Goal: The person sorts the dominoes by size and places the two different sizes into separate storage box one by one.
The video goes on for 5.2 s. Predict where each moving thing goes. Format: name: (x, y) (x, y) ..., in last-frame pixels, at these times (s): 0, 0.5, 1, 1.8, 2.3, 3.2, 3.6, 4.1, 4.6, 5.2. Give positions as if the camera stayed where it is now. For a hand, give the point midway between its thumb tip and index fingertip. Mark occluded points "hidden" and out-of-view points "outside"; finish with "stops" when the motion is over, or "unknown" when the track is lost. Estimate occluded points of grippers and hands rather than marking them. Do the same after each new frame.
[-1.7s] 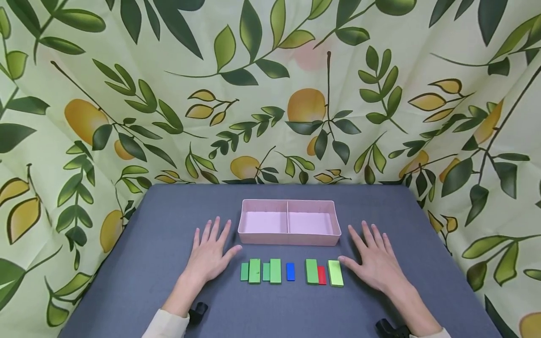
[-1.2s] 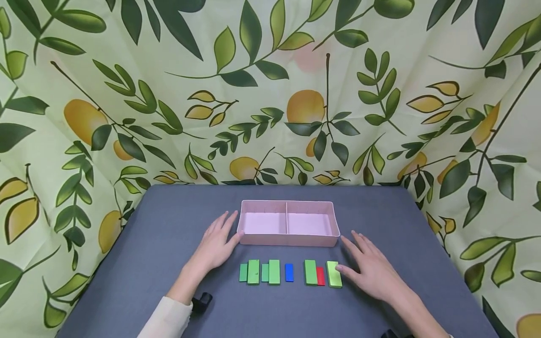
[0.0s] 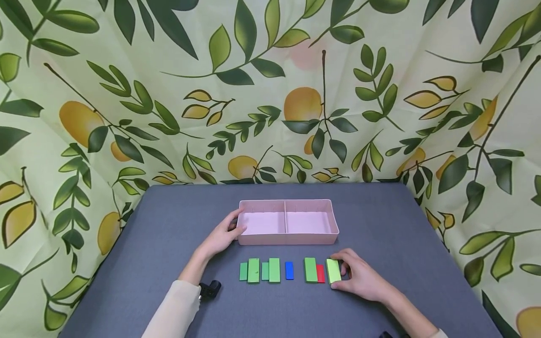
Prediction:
large light green domino: (334, 270) (332, 267) (330, 254) (316, 227) (304, 214) (294, 220) stops
right hand: (334, 275) (332, 272) (330, 258) (317, 230) (304, 216) (293, 223) (291, 224) (291, 219) (294, 226) (299, 249)

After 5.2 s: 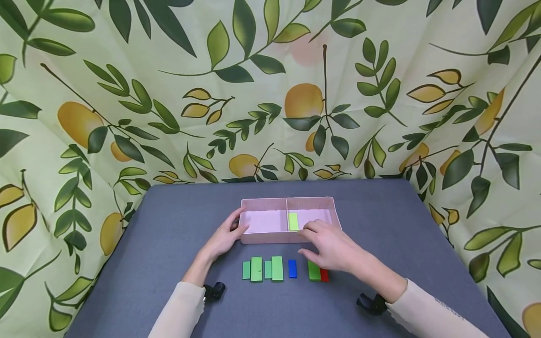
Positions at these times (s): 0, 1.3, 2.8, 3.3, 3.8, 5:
large green domino: (314, 270) (313, 270) (306, 222) (306, 215) (303, 218) (301, 219)
right hand: (302, 248) (309, 276) (303, 228) (302, 219) (301, 222) (296, 221)

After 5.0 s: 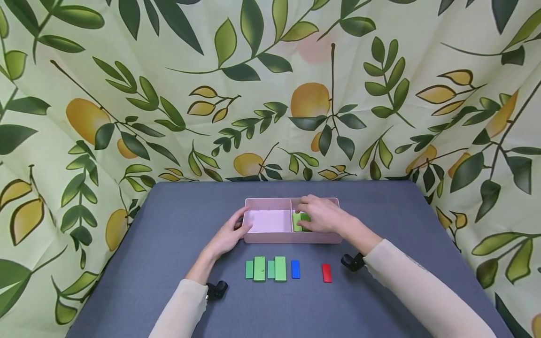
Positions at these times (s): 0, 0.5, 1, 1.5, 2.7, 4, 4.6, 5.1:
large green domino: (281, 269) (281, 269) (281, 269) (281, 269) (280, 270) (298, 251) (308, 228) (316, 214)
right hand: (300, 222) (296, 229) (288, 253) (283, 272) (279, 281) (295, 260) (307, 235) (315, 221)

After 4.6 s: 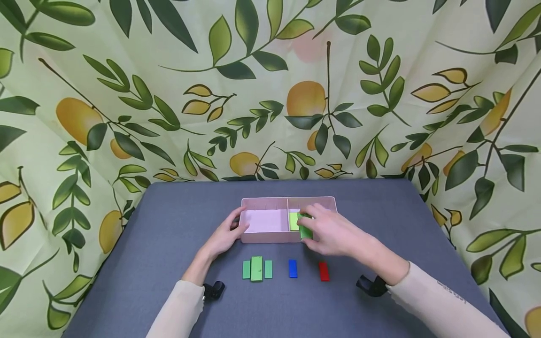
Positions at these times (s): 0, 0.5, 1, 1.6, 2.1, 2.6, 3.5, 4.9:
large green domino: (305, 227) (313, 213) (315, 214) (312, 219) stops
right hand: (304, 235) (312, 220) (312, 217) (311, 225) (309, 225) (309, 217) (287, 237) (261, 282)

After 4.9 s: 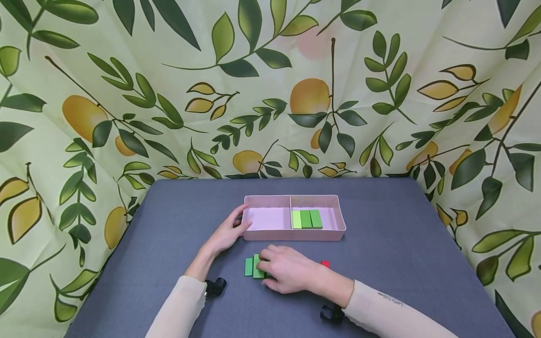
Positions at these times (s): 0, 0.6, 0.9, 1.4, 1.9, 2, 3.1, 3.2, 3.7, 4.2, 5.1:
large green domino with a dark speck: (258, 266) (257, 267) (257, 267) (265, 270) (277, 263) (279, 261) (315, 216) (318, 214) (324, 213) stops
right hand: (263, 280) (256, 278) (257, 278) (264, 281) (276, 273) (278, 271) (315, 221) (318, 219) (322, 216) stops

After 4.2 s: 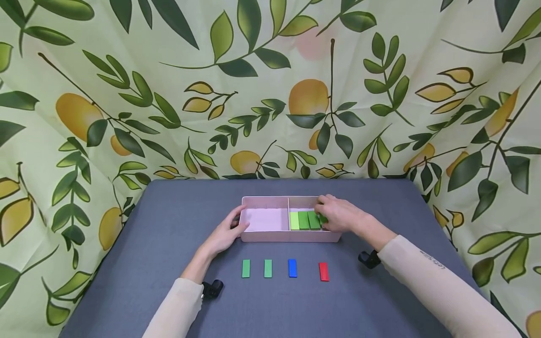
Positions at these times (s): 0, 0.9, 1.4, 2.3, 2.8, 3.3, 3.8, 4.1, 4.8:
left hand: (249, 215) (249, 216) (249, 216) (249, 216) (250, 217) (248, 216) (263, 229) (289, 246) (328, 280)
right hand: (324, 223) (322, 220) (328, 215) (340, 218) stops

